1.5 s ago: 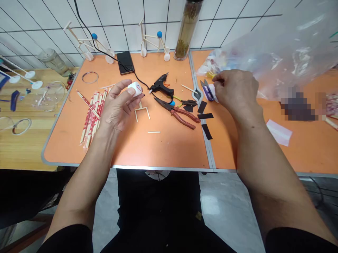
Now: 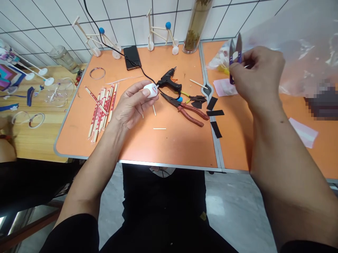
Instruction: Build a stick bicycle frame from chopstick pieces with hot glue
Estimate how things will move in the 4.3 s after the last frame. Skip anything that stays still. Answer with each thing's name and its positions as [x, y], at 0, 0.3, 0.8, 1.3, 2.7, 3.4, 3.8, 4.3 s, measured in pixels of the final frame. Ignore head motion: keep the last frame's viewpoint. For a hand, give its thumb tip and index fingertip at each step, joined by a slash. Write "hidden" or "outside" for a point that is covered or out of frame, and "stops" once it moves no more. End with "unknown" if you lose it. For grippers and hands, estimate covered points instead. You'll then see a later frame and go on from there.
purple-handled thread snips: [235, 58] [209, 72] [180, 97] [178, 98] [183, 97] [187, 91] [179, 101] [173, 95]
white bottle cap with red logo: [152, 90] [156, 93] [167, 104] [168, 104] [171, 103] [174, 98] [167, 104] [158, 97]
white bottle cap with green label: [147, 90] [151, 93] [163, 104] [164, 104] [165, 104] [169, 118] stops
left hand: [152, 88]/[150, 82] [157, 92]/[152, 86] [172, 106]/[159, 102] [171, 105]/[159, 102] [171, 104]/[159, 102] [175, 110]/[168, 99] [175, 105]/[174, 99] [162, 95]/[163, 89]
right hand: [235, 69]/[230, 67] [204, 84]/[207, 75] [161, 111]/[171, 101] [164, 109]/[170, 103] [169, 108]/[174, 102] [169, 104]/[175, 98] [163, 110]/[168, 102] [173, 99]/[174, 106]

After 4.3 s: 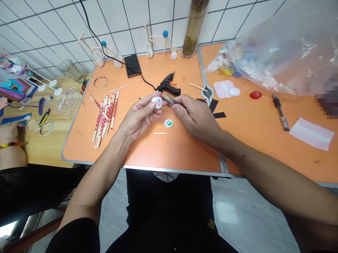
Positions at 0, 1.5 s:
right hand: [171, 105]/[173, 110] [171, 112]/[166, 99]

